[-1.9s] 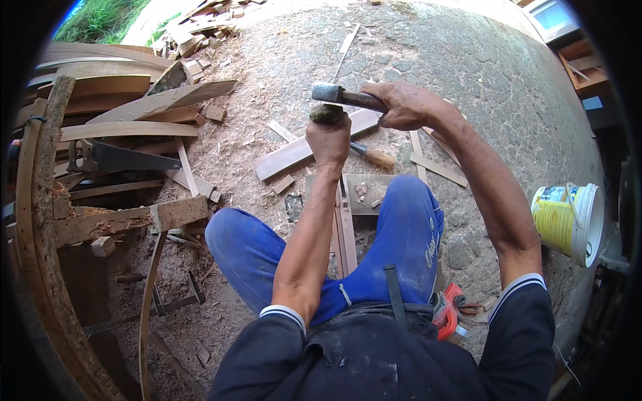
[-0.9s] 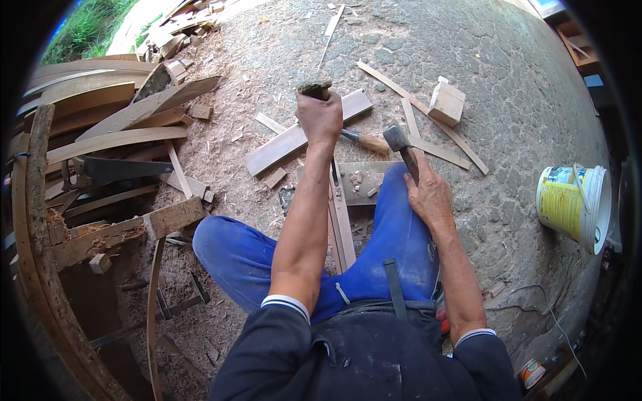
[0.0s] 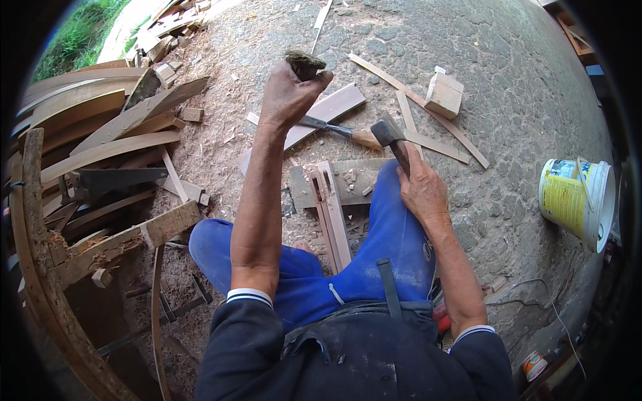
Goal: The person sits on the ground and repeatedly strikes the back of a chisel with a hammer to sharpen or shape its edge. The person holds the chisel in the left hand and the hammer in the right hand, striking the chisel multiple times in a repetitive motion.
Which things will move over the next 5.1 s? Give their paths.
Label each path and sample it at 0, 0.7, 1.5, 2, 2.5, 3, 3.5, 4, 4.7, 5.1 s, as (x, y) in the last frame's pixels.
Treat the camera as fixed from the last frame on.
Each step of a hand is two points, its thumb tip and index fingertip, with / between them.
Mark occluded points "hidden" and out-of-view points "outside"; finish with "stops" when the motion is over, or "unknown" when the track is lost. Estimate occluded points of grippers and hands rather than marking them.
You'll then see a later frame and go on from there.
hatchet-style hammer with wooden handle: (397, 147) (395, 142) (395, 142) (405, 163) (364, 247) (370, 207) (421, 194) (418, 195) (413, 168) (333, 10)
narrow chisel with frayed, mushroomed handle: (305, 69) (213, 349) (234, 346) (259, 340) (273, 350) (253, 387) (340, 321) (191, 383) (272, 250) (289, 176)
left hand: (329, 88)/(319, 83) (311, 146)/(297, 148) (311, 158)/(300, 159) (346, 161)/(333, 159) (352, 178)/(344, 167) (354, 169)/(341, 156) (369, 271)/(357, 269) (321, 124)/(307, 125) (342, 137)/(331, 135) (312, 81)/(311, 86)
right hand: (402, 173)/(409, 146) (400, 167)/(406, 141) (400, 165)/(407, 140) (390, 203)/(394, 163) (374, 271)/(374, 222) (381, 240)/(379, 191) (406, 222)/(419, 180) (407, 222)/(414, 185) (402, 199)/(418, 141) (322, 35)/outside

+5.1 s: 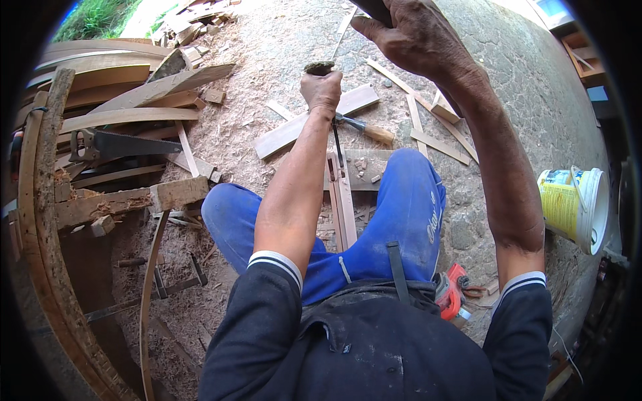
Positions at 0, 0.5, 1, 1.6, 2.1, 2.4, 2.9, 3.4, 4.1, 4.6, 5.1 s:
hatchet-style hammer with wooden handle: (373, 9) (344, 31) (352, 47) (438, 147) (435, 158) (435, 158) (436, 157) (436, 157) (450, 163) (457, 179) (438, 184)
narrow chisel with frayed, mushroomed handle: (332, 115) (330, 109) (321, 76) (321, 98) (302, 121) (304, 141) (290, 173) stops
wide chisel with smooth wooden handle: (361, 126) (361, 126) (361, 126) (361, 126) (361, 126) (361, 126) (366, 110) (345, 85) (334, 116) (354, 121) (355, 116)
left hand: (336, 75)/(334, 78) (335, 77)/(333, 80) (335, 80)/(331, 81) (334, 98)/(331, 101) (310, 139)/(307, 131) (304, 159)/(294, 145) (323, 124)/(297, 93) (371, 107)/(354, 82) (361, 125)/(350, 105) (377, 124)/(360, 113) (373, 119)/(365, 110)
right hand: (364, 25)/outside (363, 61)/(351, 41) (365, 71)/(362, 48) (434, 161)/(441, 135) (438, 176)/(434, 159) (393, 132)/(391, 121) (385, 126)/(398, 124) (437, 162)/(444, 152) (443, 182)/(446, 173) (436, 194)/(444, 172) (412, 208)/(423, 169)

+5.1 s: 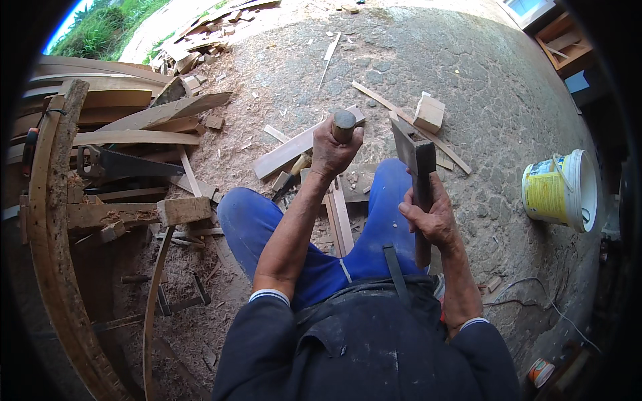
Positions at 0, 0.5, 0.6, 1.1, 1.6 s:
hatchet-style hammer with wooden handle: (421, 180) (464, 90) (355, 136) (401, 158) (403, 152)
wide chisel with smooth wooden handle: (343, 128) (330, 133) (331, 133) (335, 130) (334, 142)
left hand: (360, 133)/(352, 126) (345, 137)/(336, 136) (351, 145)/(344, 139) (352, 132)/(342, 138) (351, 145)/(343, 146)
right hand: (400, 204)/(407, 170) (407, 128)/(426, 82) (388, 154)/(383, 121) (391, 179)/(395, 149) (396, 176)/(401, 133)

